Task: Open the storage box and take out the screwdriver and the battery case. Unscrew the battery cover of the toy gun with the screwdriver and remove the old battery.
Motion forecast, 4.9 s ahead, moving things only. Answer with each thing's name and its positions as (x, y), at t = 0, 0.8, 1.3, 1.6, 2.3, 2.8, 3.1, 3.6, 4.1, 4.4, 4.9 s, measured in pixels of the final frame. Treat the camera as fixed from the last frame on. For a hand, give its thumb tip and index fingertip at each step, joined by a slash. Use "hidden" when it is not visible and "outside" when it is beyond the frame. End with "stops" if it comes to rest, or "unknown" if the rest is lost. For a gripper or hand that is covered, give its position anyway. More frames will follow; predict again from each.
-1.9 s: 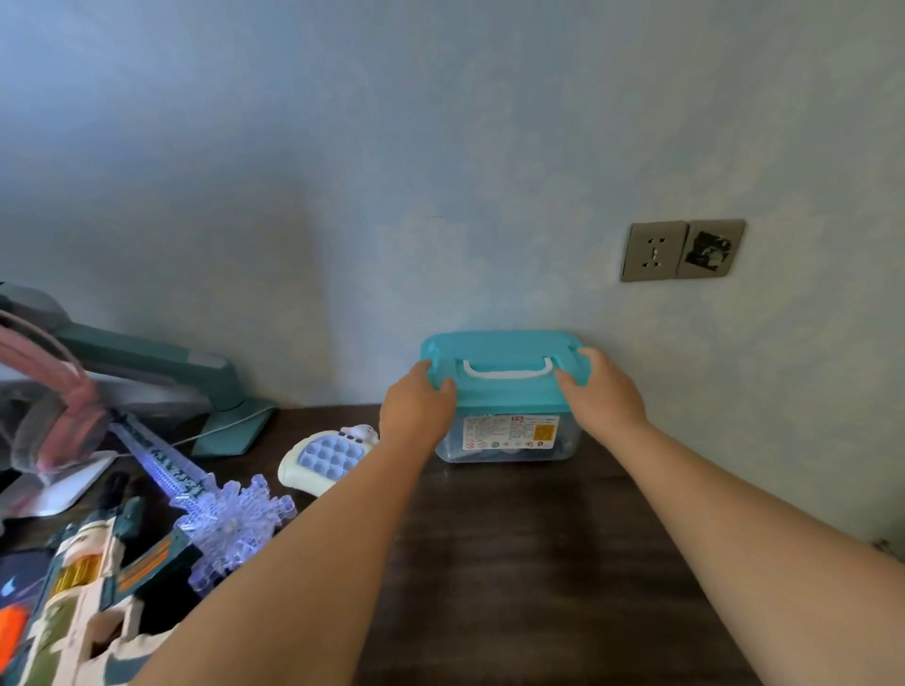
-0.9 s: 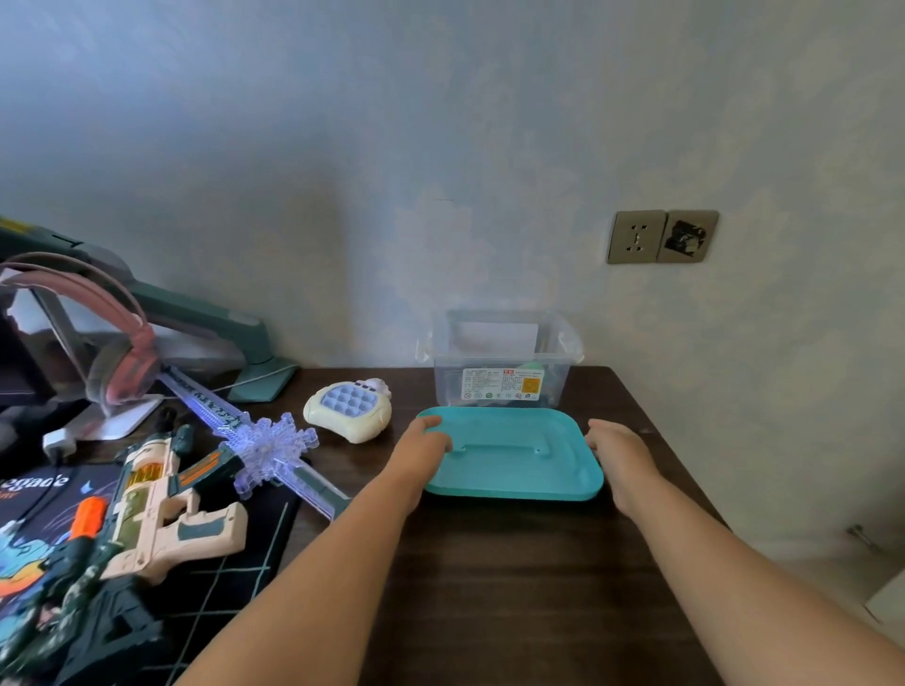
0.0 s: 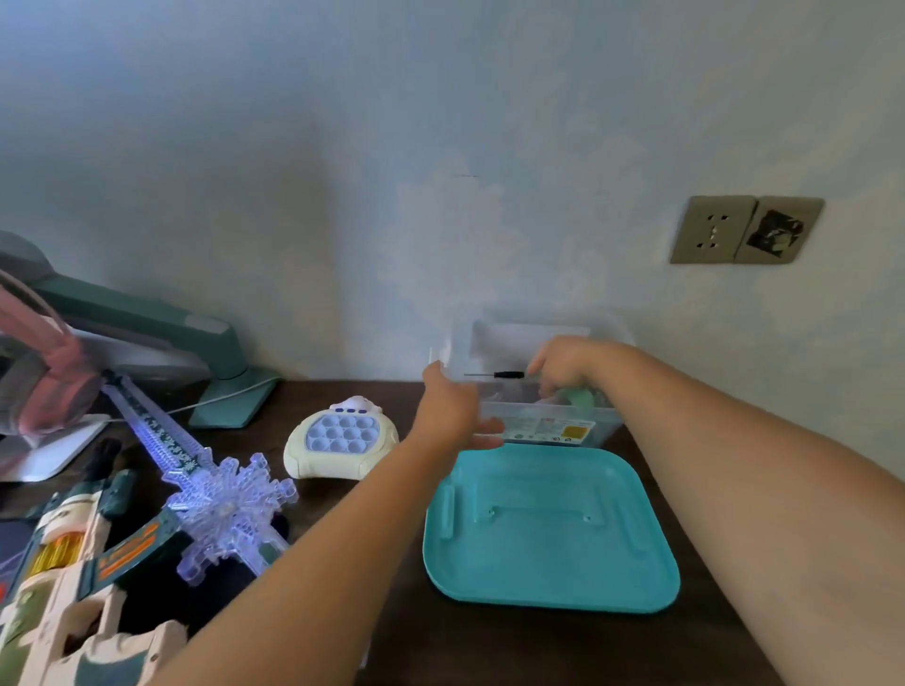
clear battery case with green cap: (577, 395) (572, 475) (586, 542) stops
small black screwdriver: (498, 375) (498, 375) (498, 375) (483, 372) (497, 304) (521, 570) (516, 594) (509, 585) stops
green and beige toy gun: (50, 601) (50, 601) (50, 601) (50, 601) (50, 601) (50, 601) (50, 601) (50, 601) (50, 601) (50, 601) (75, 580)
left hand: (466, 386)/(448, 364) (463, 442)/(438, 382) (467, 433)/(439, 376) (466, 417)/(446, 368) (446, 371)/(436, 373) (468, 525)/(444, 495) (448, 562)/(446, 521) (459, 580)/(445, 527) (461, 586)/(448, 518) (165, 572)/(166, 493) (105, 600)/(114, 532)
right hand: (544, 398)/(535, 382) (553, 488)/(540, 454) (536, 400)/(537, 413) (508, 376)/(503, 371) (518, 323)/(523, 327) (524, 556)/(529, 544) (508, 588)/(524, 553) (499, 588)/(521, 530) (476, 602)/(477, 572) (186, 667)/(185, 631) (141, 663)/(132, 642)

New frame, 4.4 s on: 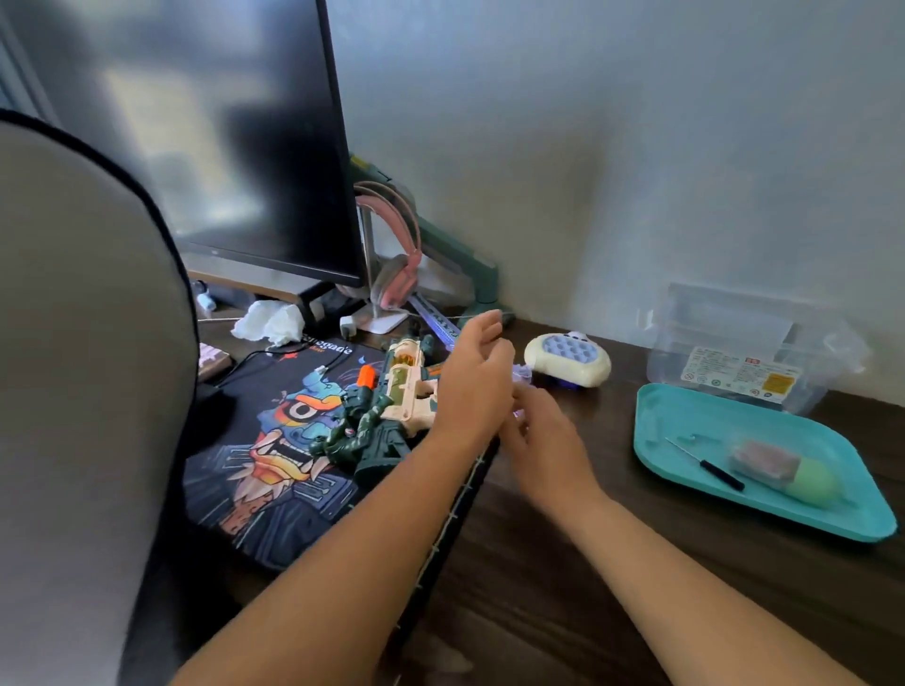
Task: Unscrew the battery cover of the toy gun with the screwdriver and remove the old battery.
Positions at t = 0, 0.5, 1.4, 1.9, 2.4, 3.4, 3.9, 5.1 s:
small black screwdriver: (706, 465) (706, 465) (706, 465) (687, 451) (600, 369) (568, 418) stops
green and beige toy gun: (393, 400) (401, 381) (521, 326) (525, 333) (509, 333) (492, 331) (497, 333) (506, 337)
beige and green battery cover: hidden hidden hidden (546, 406) (531, 400) (518, 402) (522, 406) (529, 410)
left hand: (503, 346)/(503, 312) (488, 339)/(493, 312) (567, 359)/(570, 357) (536, 355)/(557, 366) (508, 356)/(549, 367) (504, 355)/(528, 366) (510, 357)/(529, 368) (518, 363)/(536, 369)
right hand: (495, 405)/(491, 393) (469, 399)/(457, 395) (571, 377)/(567, 366) (707, 458)/(710, 466) (605, 383)/(606, 377) (564, 422)/(557, 409) (561, 422)/(556, 409) (573, 414)/(565, 387)

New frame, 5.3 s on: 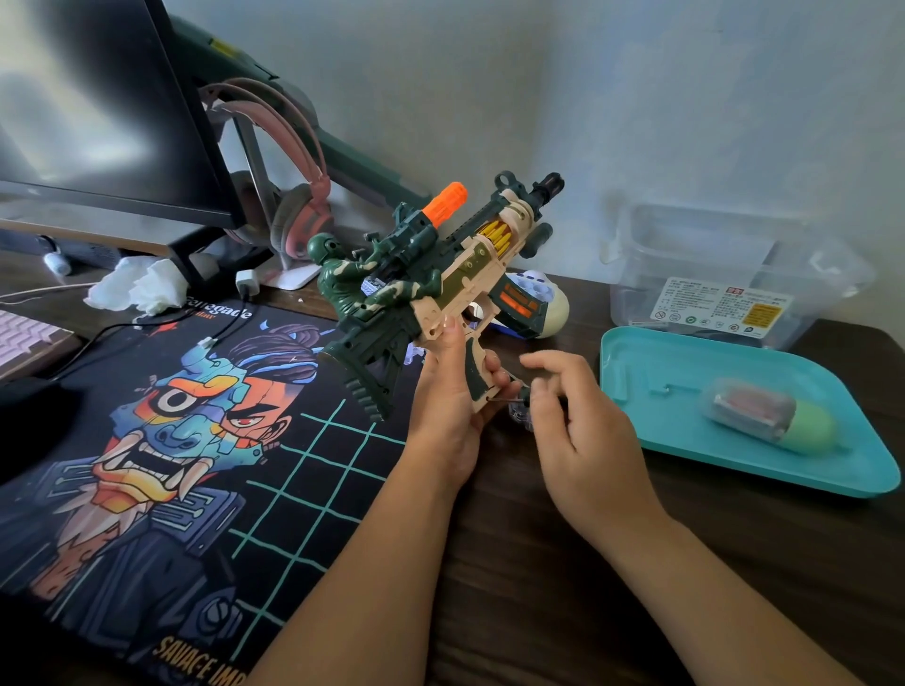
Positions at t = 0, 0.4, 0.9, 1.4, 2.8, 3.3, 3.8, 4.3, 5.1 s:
small black screwdriver: (526, 399) (525, 399) (528, 401) (534, 402) (540, 404) (541, 405) (571, 388) (546, 375) (498, 420)
green and beige toy gun: (443, 286) (441, 284) (442, 283) (444, 284) (441, 286) (436, 284) (418, 300) (410, 289) (409, 296)
beige and green battery cover: (478, 373) (476, 373) (477, 373) (478, 373) (478, 373) (474, 373) (451, 385) (441, 391) (437, 394)
left hand: (456, 316)/(483, 321) (452, 315)/(485, 324) (452, 314)/(484, 325) (453, 315)/(485, 328) (452, 315)/(486, 330) (448, 313)/(483, 327) (452, 339)/(473, 330) (453, 361)/(461, 323) (427, 318)/(451, 320)
right hand: (532, 378)/(518, 357) (523, 385)/(516, 362) (537, 382)/(529, 353) (541, 381)/(533, 352) (544, 385)/(545, 339) (535, 395)/(540, 351) (577, 371)/(576, 351) (546, 380)/(537, 363) (497, 426)/(484, 408)

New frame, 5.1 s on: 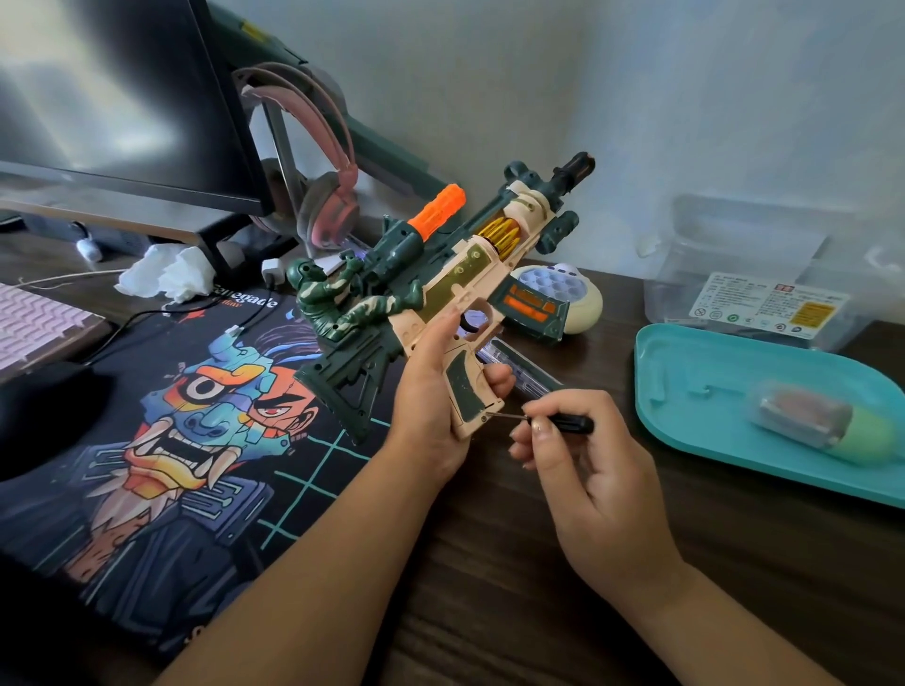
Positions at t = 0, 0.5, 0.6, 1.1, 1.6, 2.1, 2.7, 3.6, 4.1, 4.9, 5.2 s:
small black screwdriver: (546, 420) (541, 422) (541, 422) (536, 423) (533, 425) (531, 425) (530, 429) (541, 429) (544, 428) (551, 432) (542, 423)
green and beige toy gun: (441, 287) (439, 287) (439, 287) (438, 287) (445, 287) (446, 287) (446, 286) (420, 278) (389, 292) (354, 309) (360, 292)
beige and green battery cover: (468, 389) (466, 389) (466, 389) (465, 389) (468, 392) (468, 392) (467, 392) (437, 385) hidden hidden hidden
left hand: (461, 311)/(483, 314) (460, 314)/(478, 314) (460, 314)/(478, 314) (462, 315)/(481, 318) (465, 317)/(481, 316) (469, 321)/(487, 325) (467, 321)/(485, 324) (443, 307)/(467, 317) (402, 316)/(401, 358) (362, 362)/(364, 399) (370, 360)/(374, 403)
right hand: (538, 425)/(524, 406) (532, 427)/(519, 411) (531, 425)/(517, 409) (527, 427)/(512, 412) (538, 417)/(512, 395) (531, 414)/(517, 384) (530, 418)/(516, 392) (538, 415)/(522, 387) (545, 416)/(533, 391) stops

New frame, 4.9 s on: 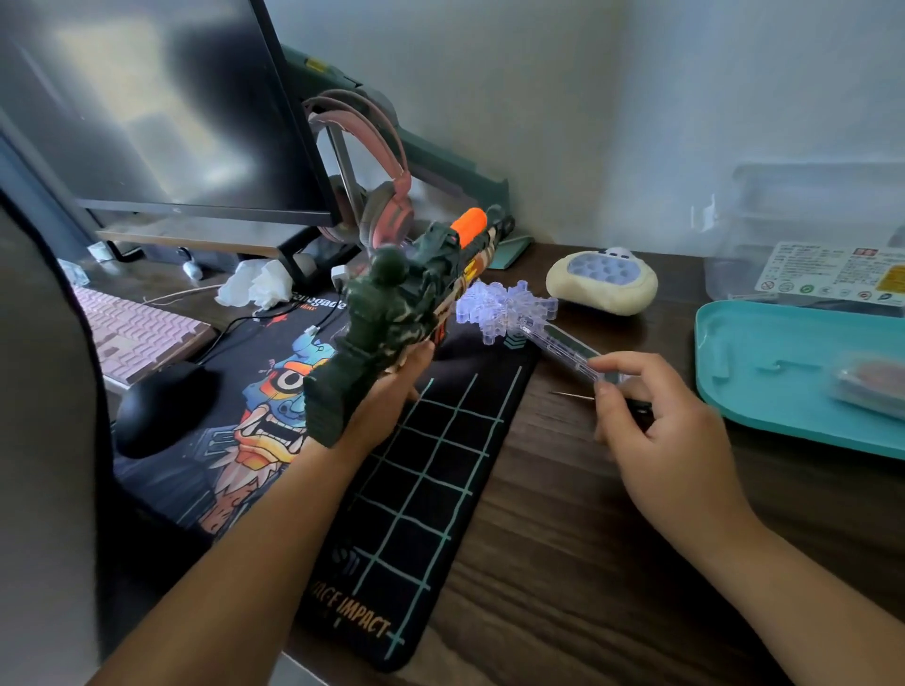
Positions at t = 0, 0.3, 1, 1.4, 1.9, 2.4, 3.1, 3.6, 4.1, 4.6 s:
small black screwdriver: (601, 400) (592, 393) (580, 395) (527, 402) (518, 378) hidden hidden hidden hidden hidden
green and beige toy gun: (413, 300) (417, 283) (361, 292) (352, 293) (372, 285) (501, 230) (520, 262) (496, 266) (504, 276) (509, 275)
beige and green battery cover: hidden hidden (387, 392) (383, 391) (409, 387) (535, 340) (576, 369) (609, 429) (640, 478) (640, 478)
left hand: (422, 348)/(425, 381) (429, 345)/(435, 384) (393, 322)/(413, 329) (374, 325)/(396, 319) (402, 316)/(420, 312) (532, 263)/(563, 285) (553, 289)/(581, 307) (534, 289)/(546, 291) (537, 292)/(554, 290) (551, 296)/(563, 298)
right hand: (597, 383)/(586, 363) (590, 384)/(581, 364) (574, 398)/(563, 383) (550, 444)/(526, 422) (479, 394)/(480, 417) (541, 311)/(542, 382) (574, 352)/(561, 379) (601, 420)/(585, 403) (580, 360)/(583, 360) (555, 382)/(547, 380)

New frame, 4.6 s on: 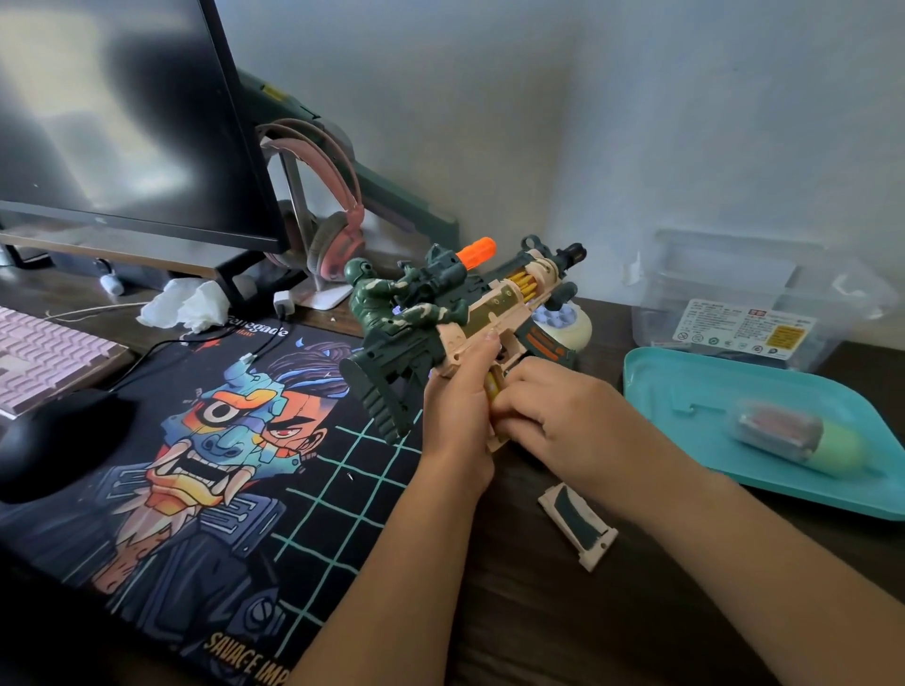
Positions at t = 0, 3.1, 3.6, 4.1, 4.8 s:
orange battery: hidden (530, 480) (556, 460) (586, 438) hidden
right hand: (500, 426)/(492, 423) (504, 403)/(496, 413) unknown

